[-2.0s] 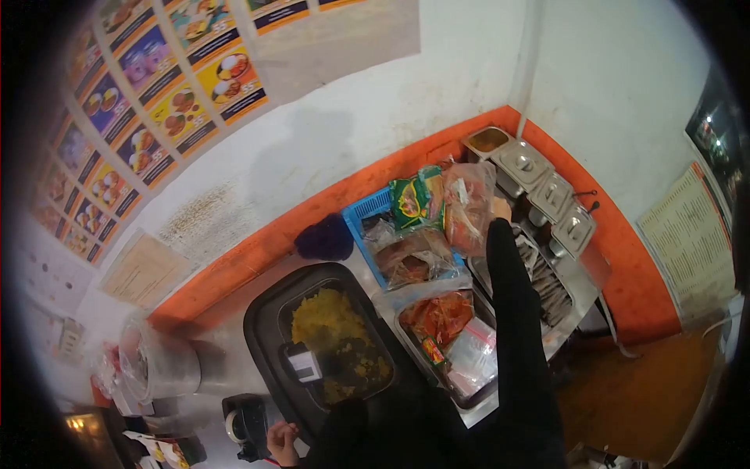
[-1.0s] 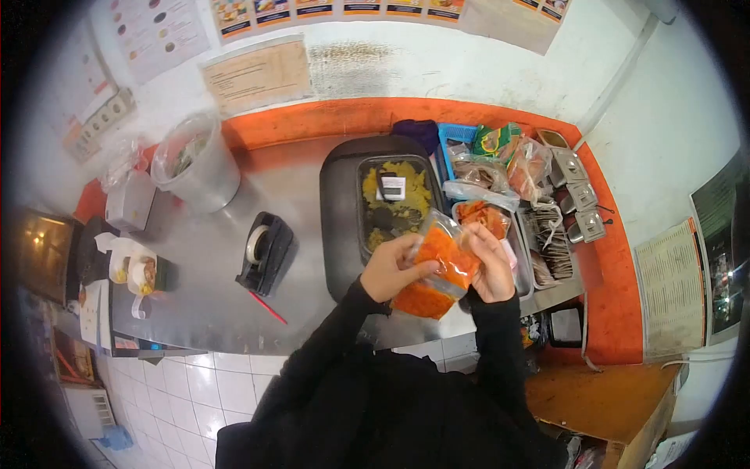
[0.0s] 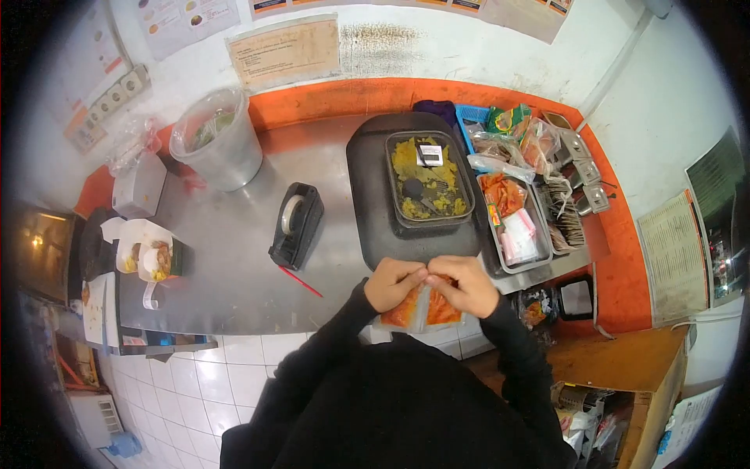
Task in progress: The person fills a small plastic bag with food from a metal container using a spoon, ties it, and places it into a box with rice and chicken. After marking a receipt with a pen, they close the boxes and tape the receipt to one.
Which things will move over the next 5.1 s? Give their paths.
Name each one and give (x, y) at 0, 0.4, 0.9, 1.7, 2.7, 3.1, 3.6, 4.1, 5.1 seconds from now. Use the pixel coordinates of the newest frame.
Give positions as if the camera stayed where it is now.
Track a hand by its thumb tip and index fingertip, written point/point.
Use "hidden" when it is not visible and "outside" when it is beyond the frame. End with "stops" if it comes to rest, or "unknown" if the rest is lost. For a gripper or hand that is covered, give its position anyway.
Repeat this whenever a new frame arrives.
red takeaway meal box: (131, 249) (131, 249) (131, 249) (131, 249) (131, 249) (131, 249) (135, 256) (167, 244) (182, 236)
red takeaway meal box: (159, 257) (159, 257) (159, 257) (159, 257) (159, 257) (159, 257) (179, 264) (218, 253) (216, 234)
orange sauce packet: (443, 305) (402, 307) (480, 295) (493, 240) (154, 259) (136, 236) (186, 220) stops
orange sauce packet: (401, 308) (376, 313) (366, 248) (527, 195) hidden hidden hidden hidden hidden
left hand: (427, 273)/(418, 280) (390, 264)/(385, 284) (353, 221)/(357, 229) (487, 235)/(483, 227) (139, 382)/(138, 379) (109, 329)/(110, 325) (126, 255)/(129, 250) (151, 248)/(154, 239) (212, 293)/(201, 282)
right hand: (428, 280)/(434, 277) (411, 290)/(409, 288) (496, 289)/(501, 280) (495, 243)/(500, 221) (124, 272)/(128, 268) (111, 243)/(109, 240) (179, 264)/(188, 263) (229, 249)/(238, 252) (184, 138)/(189, 127)

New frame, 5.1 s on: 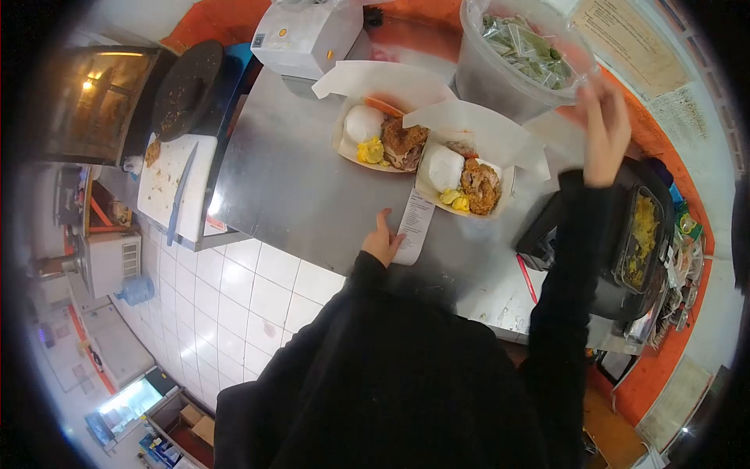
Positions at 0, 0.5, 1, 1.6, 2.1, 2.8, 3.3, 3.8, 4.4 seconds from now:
green sauce packet: hidden hidden (559, 55) (554, 49) (390, 116) (343, 142) stops
green sauce packet: hidden hidden (569, 45) (574, 54) (497, 134) (485, 163) stops
red pen: (527, 280) (527, 280) (527, 280) (527, 280) (527, 280) (527, 280) (524, 275) (493, 300) (435, 246)
left hand: (403, 233)/(387, 209) (397, 247)/(393, 219) (322, 207)/(311, 185) (387, 128)/(388, 109) (392, 115)/(392, 102) (348, 146)/(346, 132) (407, 224)/(392, 202) (403, 250)/(402, 233) (398, 263)/(400, 255)
right hand: (590, 87)/(593, 73) (509, 58)/(500, 47) (550, 38)/(551, 34) (572, 40)/(583, 29) (494, 136)/(506, 123) (498, 167)/(495, 156) (518, 294)/(533, 280) (482, 283)/(490, 290) (426, 218)/(426, 215)

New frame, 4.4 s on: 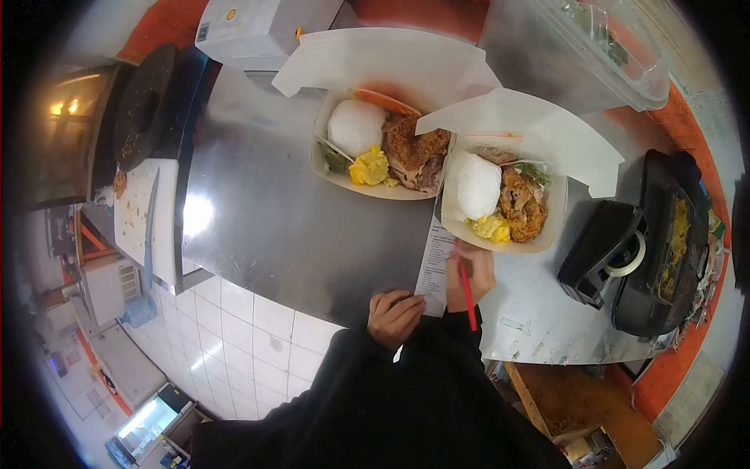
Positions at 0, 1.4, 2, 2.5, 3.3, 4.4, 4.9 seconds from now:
red pen: (466, 293) (468, 291) (493, 294) (465, 296) (464, 319) (478, 325) (458, 321)
right hand: (452, 254)/(453, 253) (456, 259)/(461, 259) (466, 259)/(475, 259) (447, 267)/(451, 268) (450, 288)/(455, 289) (461, 294)/(465, 298) (438, 292)/(440, 293)

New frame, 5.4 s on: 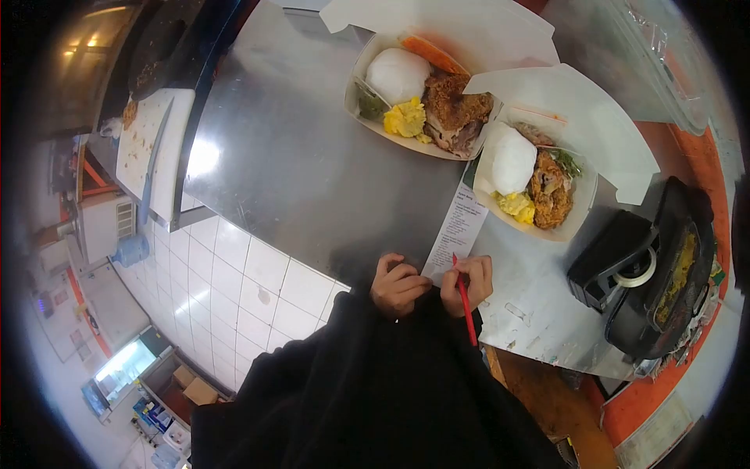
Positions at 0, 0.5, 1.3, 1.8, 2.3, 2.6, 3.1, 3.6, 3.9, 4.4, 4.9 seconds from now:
red takeaway meal box: (422, 95) (422, 95) (422, 95) (422, 95) (422, 95) (422, 95) (429, 96) (266, 105) (320, 114) (293, 114) (307, 115)
red pen: (465, 300) (473, 294) (455, 299) (462, 293) (457, 296) (455, 245) (450, 212) (466, 218) stops
left hand: (420, 289)/(424, 284) (419, 281)/(424, 284) (420, 281)/(423, 282) (417, 281)/(422, 284) (417, 279)/(423, 282) (412, 278)/(422, 284) (363, 79)/(358, 76) (225, 46)/(196, 34) (296, 114)/(305, 94) (265, 113)/(277, 91) (280, 141)/(285, 115)
right hand: (459, 267)/(461, 264) (465, 270)/(464, 273) (449, 272)/(451, 273) (454, 270)/(458, 266) (451, 271)/(453, 274) (463, 267)/(474, 254) (432, 231)/(461, 209) (360, 77)/(341, 52) (344, 129)/(326, 105) (310, 128)/(340, 76) (335, 158)/(314, 121)

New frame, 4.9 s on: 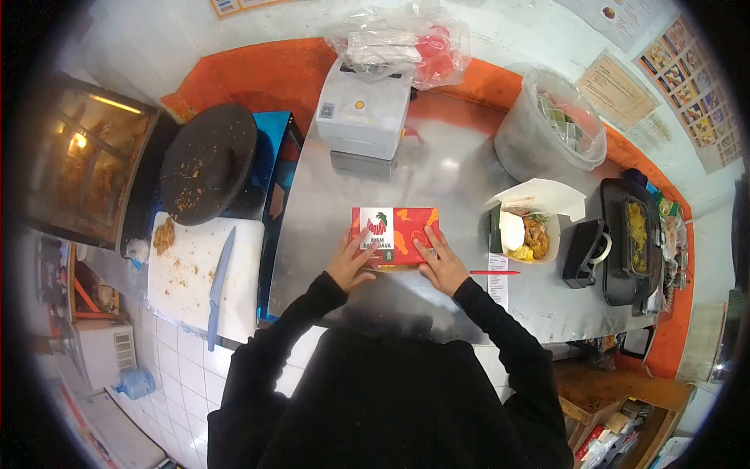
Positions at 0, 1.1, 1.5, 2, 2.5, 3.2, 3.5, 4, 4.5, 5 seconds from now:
red takeaway meal box: (396, 237) (416, 227) stops
left hand: (371, 258)/(374, 239) (412, 253)/(412, 248) (404, 257)/(409, 253) (405, 258)/(409, 249) (416, 241)/(420, 231) (506, 226)/(508, 211) (512, 228)/(510, 212) (485, 242)/(489, 223) (513, 252)/(518, 245) (521, 246)/(520, 244)
right hand: (425, 260)/(415, 239) (588, 285)/(585, 284) (557, 284)/(555, 285) (419, 252)/(441, 228) (560, 244)/(572, 232) (556, 233)/(557, 215) (562, 236)/(558, 217) (542, 261)/(544, 235) (578, 270)/(579, 263) (584, 286)/(578, 286)

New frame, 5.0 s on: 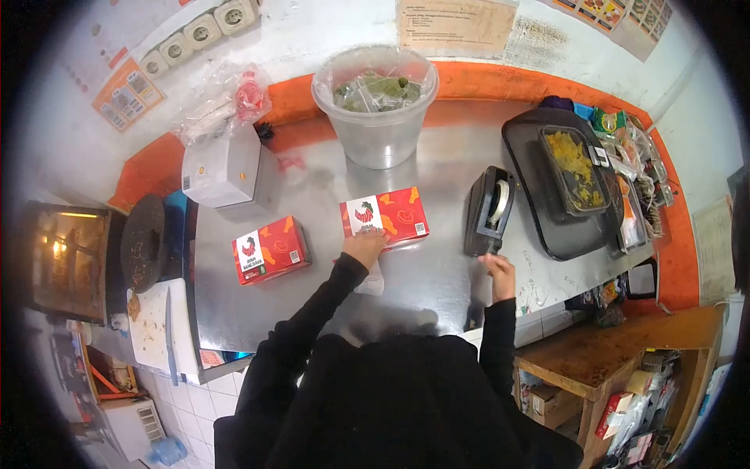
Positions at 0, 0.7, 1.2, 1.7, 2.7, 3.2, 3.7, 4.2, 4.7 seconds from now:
red takeaway meal box: (271, 250) (271, 250) (271, 250) (271, 250) (271, 250) (271, 250) (267, 259) (362, 375) outside
red takeaway meal box: (384, 218) (384, 218) (384, 218) (384, 218) (388, 218) (328, 214) (263, 250) (369, 368) outside
white paper receipt: (371, 279) (371, 279) (371, 279) (379, 241) (378, 224) (304, 220) (249, 255) (357, 377) outside
left hand: (381, 235)/(383, 233) (379, 243)/(380, 234) (341, 275)/(328, 261) (391, 253)/(365, 217) (376, 229)/(353, 208) (291, 222)/(278, 212) (245, 256)/(250, 249) (273, 277)/(273, 249) unknown
right hand: (487, 253)/(482, 255) (389, 240)/(399, 218) (498, 235)/(501, 233) (485, 249)/(481, 252) (411, 221)/(413, 196) (321, 208)/(360, 187) (249, 245)/(291, 215) (359, 401)/(416, 372) outside

